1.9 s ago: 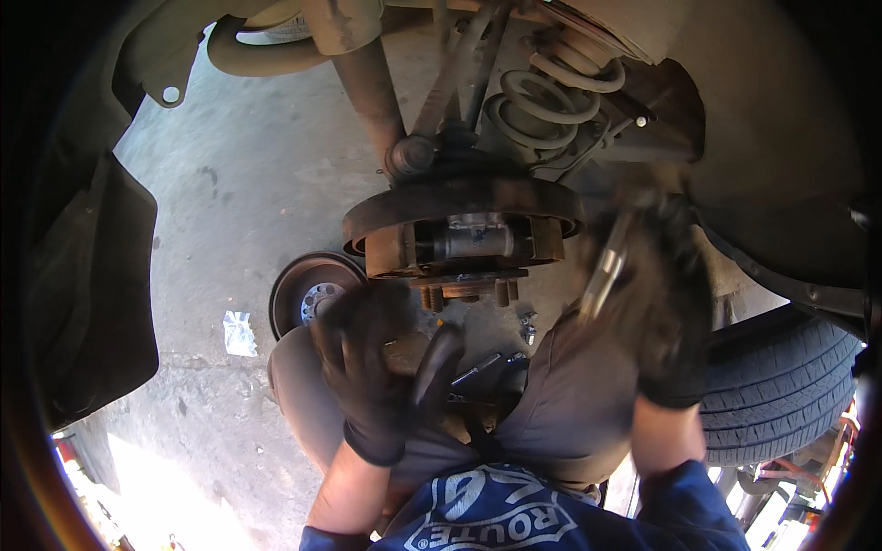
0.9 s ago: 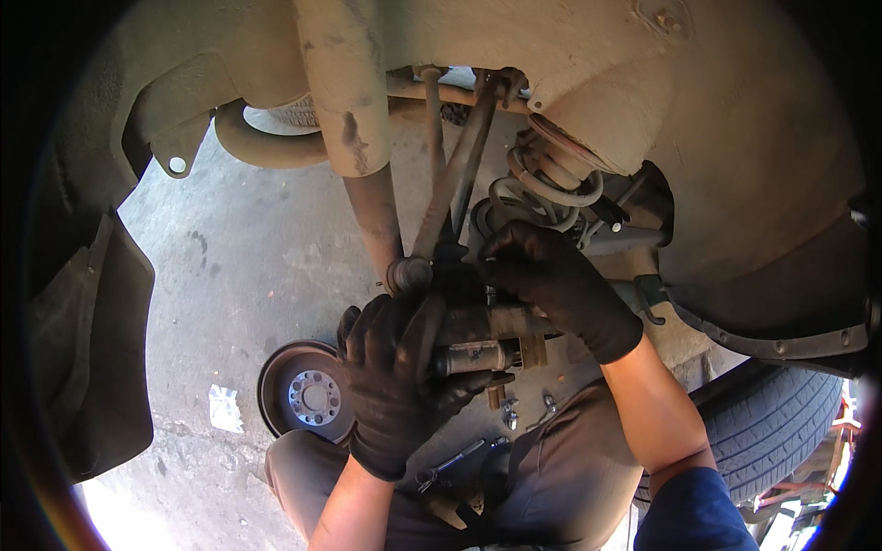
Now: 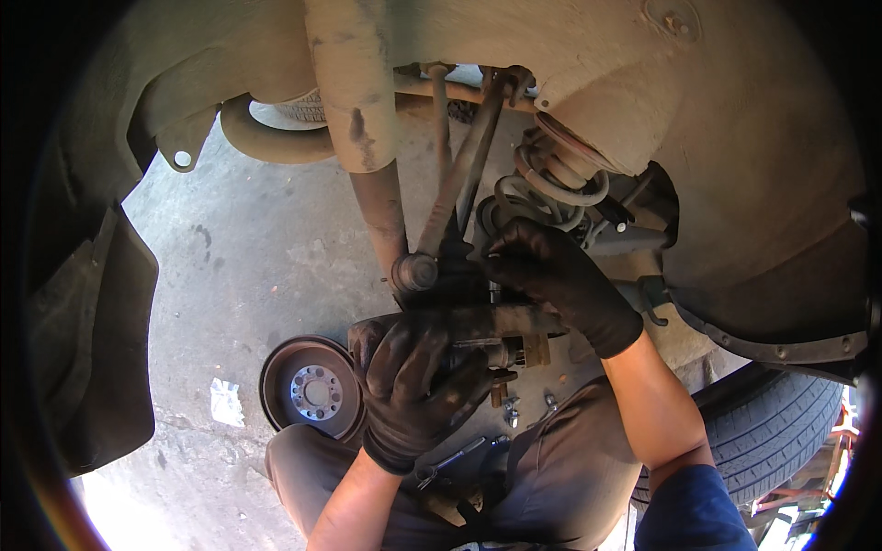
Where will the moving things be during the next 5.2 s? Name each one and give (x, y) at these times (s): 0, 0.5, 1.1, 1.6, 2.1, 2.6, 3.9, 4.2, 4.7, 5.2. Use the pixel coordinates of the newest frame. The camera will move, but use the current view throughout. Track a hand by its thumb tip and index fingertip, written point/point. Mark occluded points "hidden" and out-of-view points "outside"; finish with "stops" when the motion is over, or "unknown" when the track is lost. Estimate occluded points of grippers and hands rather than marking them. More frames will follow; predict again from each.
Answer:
left hand: (477, 380)/(475, 355) (474, 378)/(465, 360) (488, 374)/(477, 363) (494, 367)/(474, 352) (481, 357)/(436, 284) (490, 408)/(490, 375) (474, 392)/(428, 362) (477, 372)/(442, 299) (476, 372)/(452, 280) (471, 373)/(453, 278)
right hand: (488, 266)/(494, 263) (483, 265)/(492, 261) (505, 264)/(496, 249) (510, 257)/(496, 252) (500, 262)/(488, 252) (488, 261)/(475, 250) (483, 260)/(469, 254) (479, 263)/(460, 254) (477, 271)/(461, 256) (487, 270)/(475, 258)

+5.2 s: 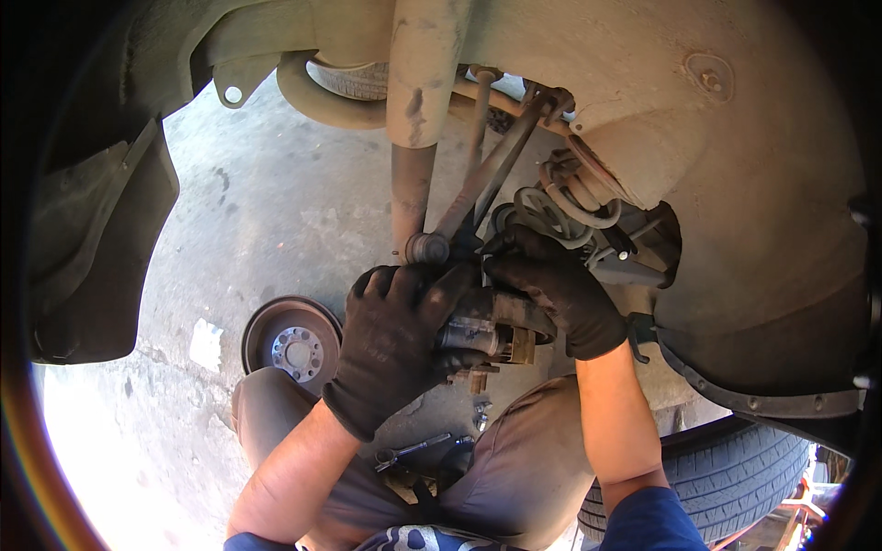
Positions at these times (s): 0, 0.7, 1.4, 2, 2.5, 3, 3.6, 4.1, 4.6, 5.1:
left hand: (457, 358)/(462, 263) (471, 352)/(465, 264) stops
right hand: (494, 264)/(484, 252) (485, 257)/(495, 260) (492, 258)/(494, 257) (502, 264)/(499, 262) (504, 259)/(502, 272) (495, 261)/(490, 273) (495, 262)/(480, 272) (499, 261)/(483, 270) (487, 272)/(473, 272) (488, 282)/(467, 261)

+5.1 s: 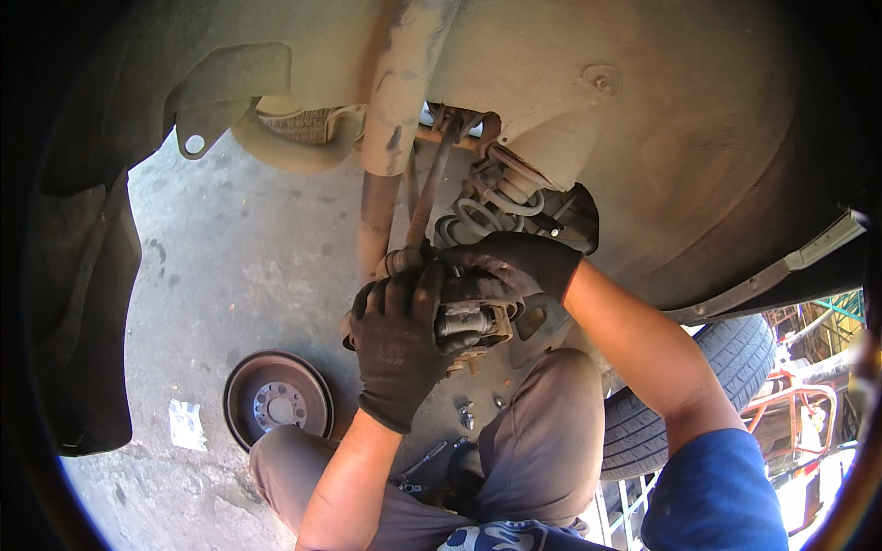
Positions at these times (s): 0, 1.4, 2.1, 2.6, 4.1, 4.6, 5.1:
chrome deep socket: hidden hidden (484, 240) (484, 249) (461, 268) (458, 274) (456, 278)
left hand: (463, 339)/(436, 263) (458, 341)/(435, 263) (453, 342)/(433, 263) (452, 344)/(432, 262) (463, 342)/(434, 266) (447, 350)/(438, 267) (463, 347)/(430, 273)
right hand: (457, 279)/(434, 268) (461, 270)/(441, 275) (489, 218)/(467, 214) (485, 265)/(473, 265) (480, 288)/(471, 293) (467, 285)/(466, 290) (464, 295)/(465, 299)

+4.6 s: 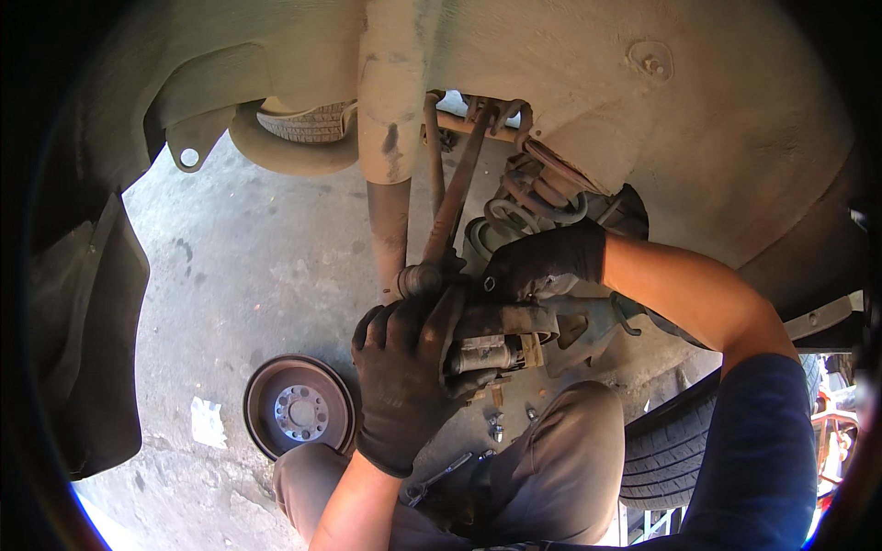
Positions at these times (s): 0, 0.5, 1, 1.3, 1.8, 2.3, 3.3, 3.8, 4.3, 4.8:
chrome deep socket: (489, 285) (487, 290) (490, 289) (493, 289) (491, 286) (479, 289) (536, 332) (541, 344) (487, 472) (413, 500)
left hand: (468, 376)/(456, 289) (486, 375)/(447, 295) (492, 372)/(453, 291) (488, 373)/(446, 295) (488, 372)/(445, 295) (485, 375)/(444, 293) (456, 370)/(449, 296) (460, 375)/(443, 300) (440, 363)/(432, 288) (435, 353)/(422, 284)
right hand: (498, 298)/(498, 302) (494, 311)/(496, 314) (499, 313)/(493, 312) (490, 311)/(486, 306) (484, 316)/(468, 309) (479, 303)/(482, 310) (497, 374)/(528, 288) (494, 364)/(530, 295) (479, 477)/(482, 466) (422, 476)/(436, 485)

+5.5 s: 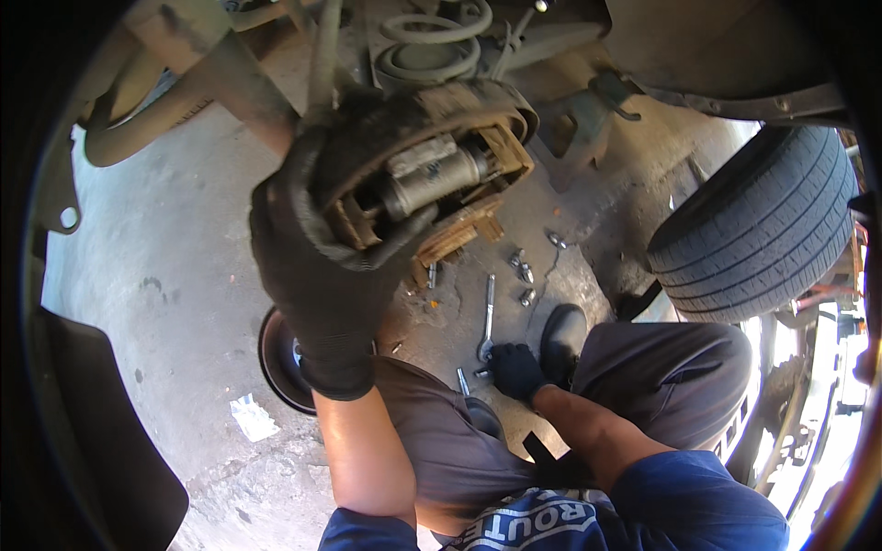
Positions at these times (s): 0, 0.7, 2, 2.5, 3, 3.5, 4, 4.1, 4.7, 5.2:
combination wrench: (485, 371) (638, 233) (535, 274) (511, 233) hidden (662, 52) (510, 317) (497, 334) stops
left hand: (393, 211)/(313, 139) (393, 215)/(342, 139) (402, 229)/(338, 153) (406, 225)/(325, 144) (425, 222)/(328, 134) (430, 216)/(322, 127) (423, 212)/(317, 131) (430, 211)/(324, 130) (415, 219)/(333, 123) (395, 234)/(348, 142)
right hand: (495, 372)/(495, 365) (629, 245)/(661, 198) (479, 302)/(485, 245) (486, 272)/(494, 220) (622, 168)/(646, 143) (562, 100)/(558, 83) (505, 324)/(513, 324) (516, 257)/(543, 228) (463, 194)/(423, 88) (445, 125)/(407, 126)

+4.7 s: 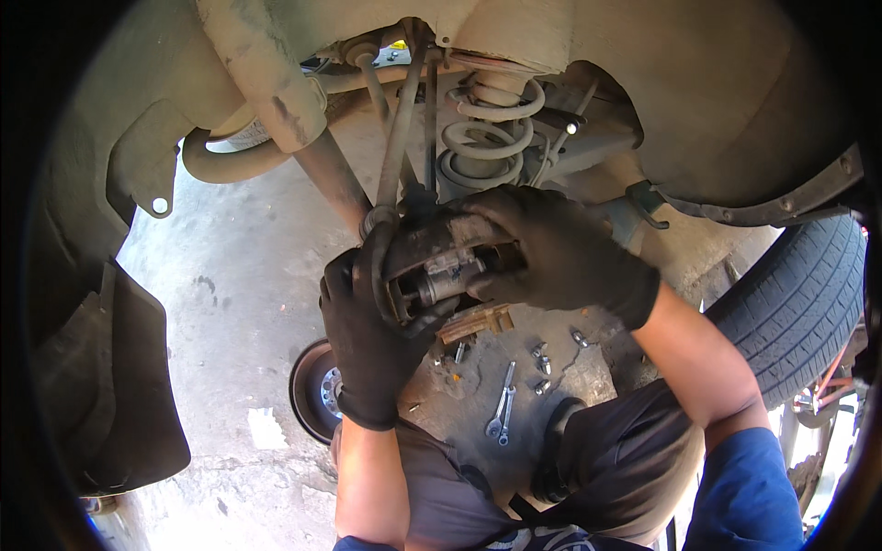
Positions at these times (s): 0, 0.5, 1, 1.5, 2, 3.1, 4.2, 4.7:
left hand: (445, 304)/(392, 222) (427, 312)/(401, 238) (424, 285)/(385, 216) (431, 275)/(379, 209) (422, 283)/(378, 216) (406, 313)/(377, 280) (389, 325)/(377, 286) (380, 332)/(376, 291)
right hand: (480, 293)/(463, 204) (470, 241)/(448, 231) (477, 205)/(437, 186) (479, 214)/(426, 196) (484, 219)/(430, 191) (538, 195)/(503, 207) (544, 241)/(520, 229) (556, 257)/(540, 238)

